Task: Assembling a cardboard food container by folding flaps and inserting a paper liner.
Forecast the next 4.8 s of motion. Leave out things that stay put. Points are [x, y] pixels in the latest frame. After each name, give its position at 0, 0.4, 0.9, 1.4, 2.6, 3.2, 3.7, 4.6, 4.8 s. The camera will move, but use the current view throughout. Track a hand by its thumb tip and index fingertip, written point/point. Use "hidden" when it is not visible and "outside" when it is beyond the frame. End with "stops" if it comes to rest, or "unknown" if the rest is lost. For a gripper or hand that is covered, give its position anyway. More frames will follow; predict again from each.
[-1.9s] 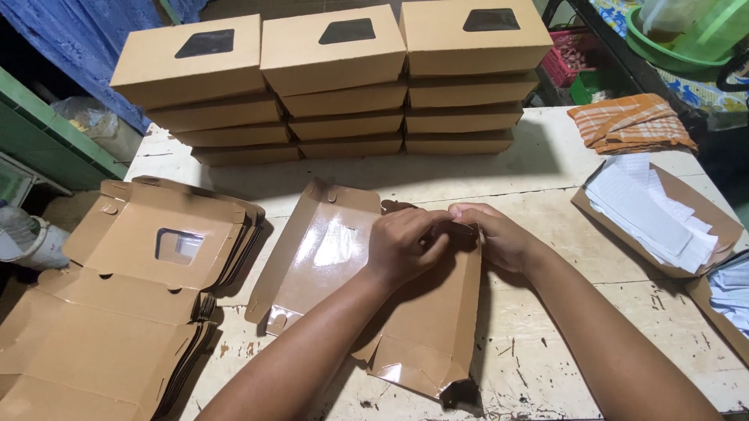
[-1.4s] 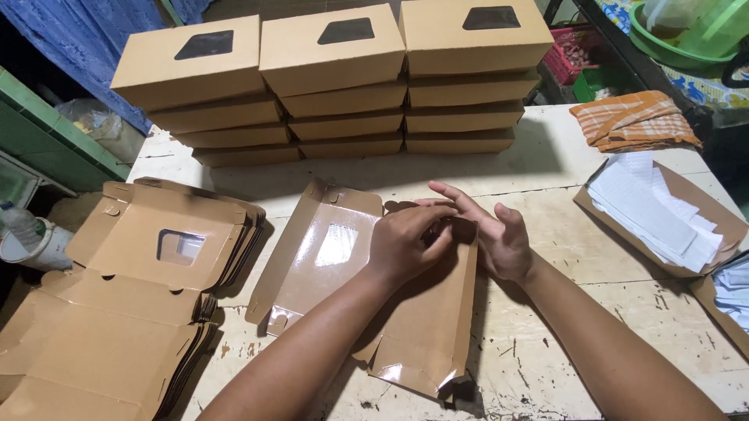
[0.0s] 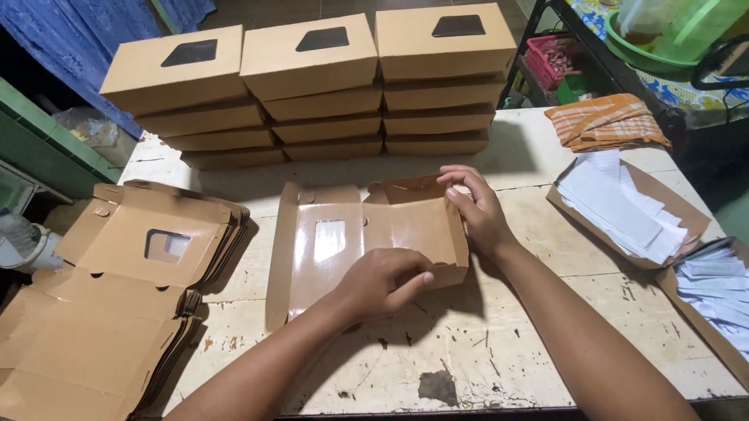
brown cardboard food box with window: [370, 240] [363, 228] [359, 226] [358, 222] [360, 227] [358, 226] [356, 225] [355, 226] [368, 204]
left hand: [432, 281]/[435, 276] [413, 243]/[420, 241] [400, 234]/[408, 238] [402, 233]/[409, 237] [406, 237]/[419, 240] [407, 236]/[418, 238] [414, 246]/[425, 236] [448, 330]/[460, 337] [463, 361]/[449, 351]
right hand: [451, 189]/[439, 183] [454, 235]/[453, 221] [460, 230]/[461, 231] [448, 231]/[461, 236] [429, 246]/[428, 223] [427, 248]/[424, 223] [432, 240]/[418, 221] [445, 233]/[444, 226] [462, 237]/[463, 227]

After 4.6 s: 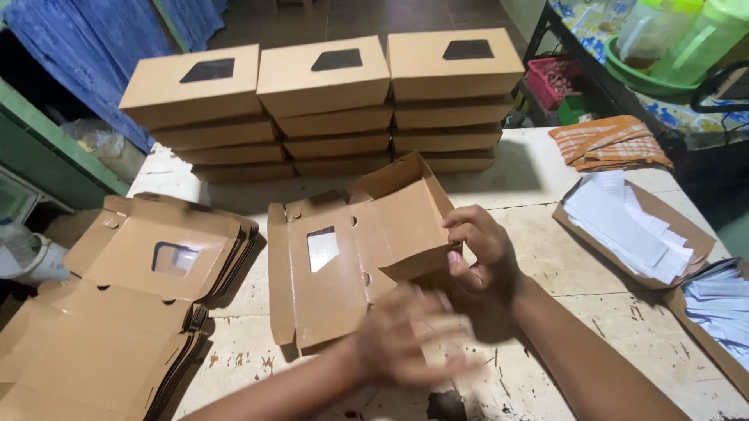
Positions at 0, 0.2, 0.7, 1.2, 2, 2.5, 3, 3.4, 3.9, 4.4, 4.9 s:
brown cardboard food box with window: [365, 243] [379, 222] [336, 196] [397, 173] [475, 196] [473, 240] [475, 242] [475, 242] [479, 245] [479, 242] [480, 229]
left hand: [461, 350]/[475, 358] [476, 383]/[460, 371] [353, 266]/[369, 235] [363, 250]/[394, 250] [401, 240]/[409, 206] [415, 249]/[408, 210] [410, 240]/[407, 207] [409, 239]/[407, 206] [407, 239]/[405, 205] [416, 247]/[407, 207] [405, 242]/[408, 217]
right hand: [455, 252]/[454, 244] [473, 256]/[473, 246] [439, 261]/[450, 257] [412, 285]/[397, 258] [425, 255]/[432, 249] [420, 251]/[425, 247] [445, 281]/[448, 278] [449, 287]/[452, 285] [454, 288]/[456, 286] [415, 260]/[419, 259] [407, 260]/[410, 261]

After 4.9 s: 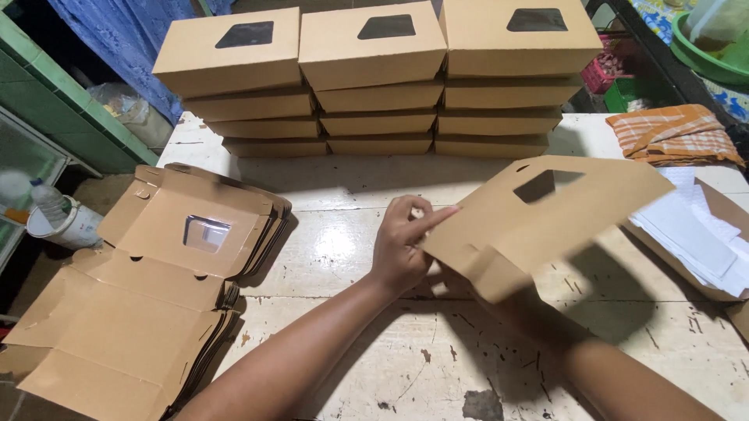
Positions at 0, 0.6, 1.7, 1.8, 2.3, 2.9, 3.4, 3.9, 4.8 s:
brown cardboard food box with window: [532, 225] [464, 200] [431, 205] [425, 213] [415, 188] [421, 186] [420, 190] [426, 183] [445, 191]
left hand: [448, 232]/[453, 206] [385, 194]/[411, 196] [377, 188]/[326, 194] [422, 210]/[372, 201] [466, 259]/[458, 248] [461, 259]/[453, 252] [465, 262]/[452, 258] [465, 264]/[455, 257] [476, 295]/[460, 262]
right hand: [446, 251]/[448, 252] [533, 180]/[512, 178] [506, 203]/[493, 196] [497, 209]/[484, 201] [469, 248]/[465, 225] [461, 249]/[465, 224] [467, 247]/[471, 224] [467, 250]/[469, 236] [502, 220]/[502, 221]

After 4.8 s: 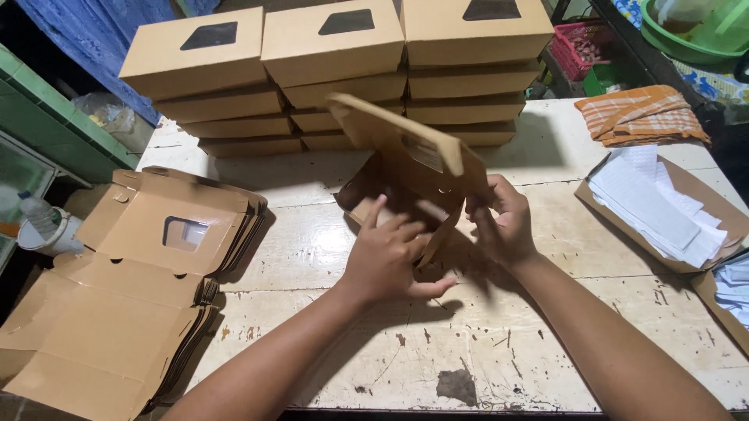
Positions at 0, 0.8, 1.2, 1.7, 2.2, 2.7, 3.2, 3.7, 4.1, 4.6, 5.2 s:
brown cardboard food box with window: [412, 175] [401, 180] [386, 189] [377, 185] [372, 189] [368, 192] [406, 203] [442, 199] [431, 202] [445, 210] [451, 204]
left hand: [445, 273]/[430, 243] [449, 282]/[432, 238] [420, 230]/[414, 228] [418, 225]/[411, 229] [415, 226]/[407, 229] [417, 227]/[412, 228] [403, 233]/[405, 208] [360, 193]/[358, 182] [368, 191]/[368, 187] [374, 206]/[381, 202] [390, 210]/[386, 205]
right hand: [467, 200]/[469, 201] [469, 213]/[472, 205] [445, 232]/[448, 227] [438, 228]/[441, 224] [434, 227]/[439, 225] [427, 230]/[435, 224] [466, 213]/[492, 207] [521, 144]/[521, 129] [433, 214]/[436, 220] [411, 211]/[424, 224] [407, 214]/[422, 223]

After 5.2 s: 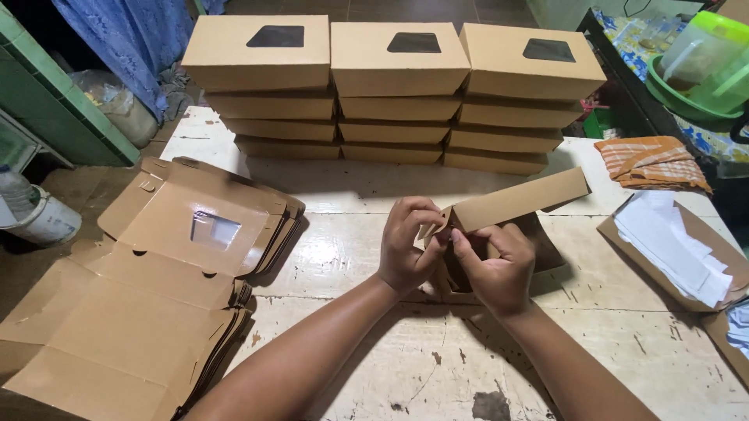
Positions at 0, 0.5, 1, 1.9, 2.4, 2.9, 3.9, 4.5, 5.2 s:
brown cardboard food box with window: [506, 228] [507, 227] [513, 225] [485, 206] [476, 223] [480, 226] [460, 233] [440, 227] [438, 226]
white paper liner sheet: hidden hidden hidden hidden hidden hidden hidden [672, 235] [678, 218]
left hand: [446, 228]/[441, 223] [447, 224]/[438, 221] [442, 225]/[445, 221] [447, 221]/[440, 194] [427, 205]/[430, 185] [434, 222]/[443, 199] [417, 225]/[424, 202] [414, 219]/[408, 201] [413, 220]/[410, 205]
right hand: [455, 233]/[469, 243] [456, 232]/[465, 238] [462, 228]/[472, 237] [498, 224]/[488, 241] [508, 222]/[501, 208] [494, 222]/[496, 207] [671, 170]/[677, 136] [656, 236]/[666, 230] [700, 213]/[707, 216]

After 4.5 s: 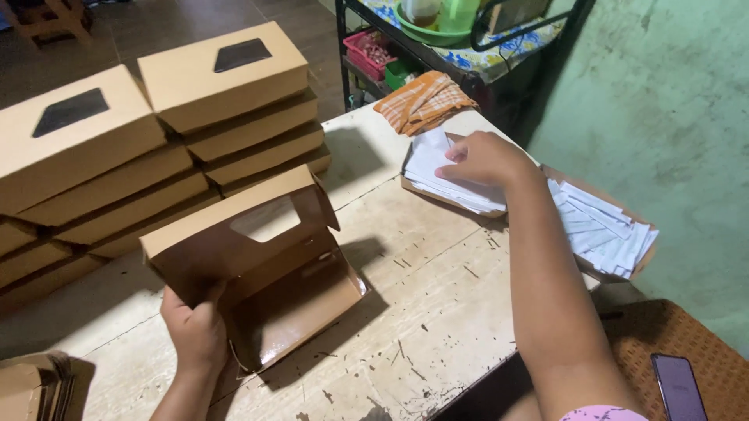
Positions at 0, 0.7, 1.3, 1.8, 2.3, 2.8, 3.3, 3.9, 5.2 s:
brown cardboard food box with window: [260, 271] [258, 272] [275, 255] [271, 258] [274, 261] [256, 271] [244, 263] [243, 262] [261, 265]
white paper liner sheet: [451, 166] [445, 151] [266, 293] [274, 320] [275, 311] [288, 311] [281, 308] [281, 309] [294, 309]
narrow white paper strip: hidden hidden hidden hidden hidden hidden hidden [560, 218] [512, 177]
left hand: [224, 282]/[209, 268] [224, 283]/[213, 270] [223, 291]/[213, 258] [220, 277]/[213, 265] [212, 299]/[213, 265] [225, 282]/[206, 268] [210, 283]/[186, 257] [207, 288]/[189, 264] [224, 286]/[211, 270]
right hand: [438, 175]/[448, 162] [455, 140]/[462, 139] [292, 325]/[284, 305] [285, 368]/[292, 323] [236, 376]/[264, 374] [331, 312]/[338, 308] [571, 226]/[546, 205] [573, 221]/[552, 217] [533, 187]/[531, 177]

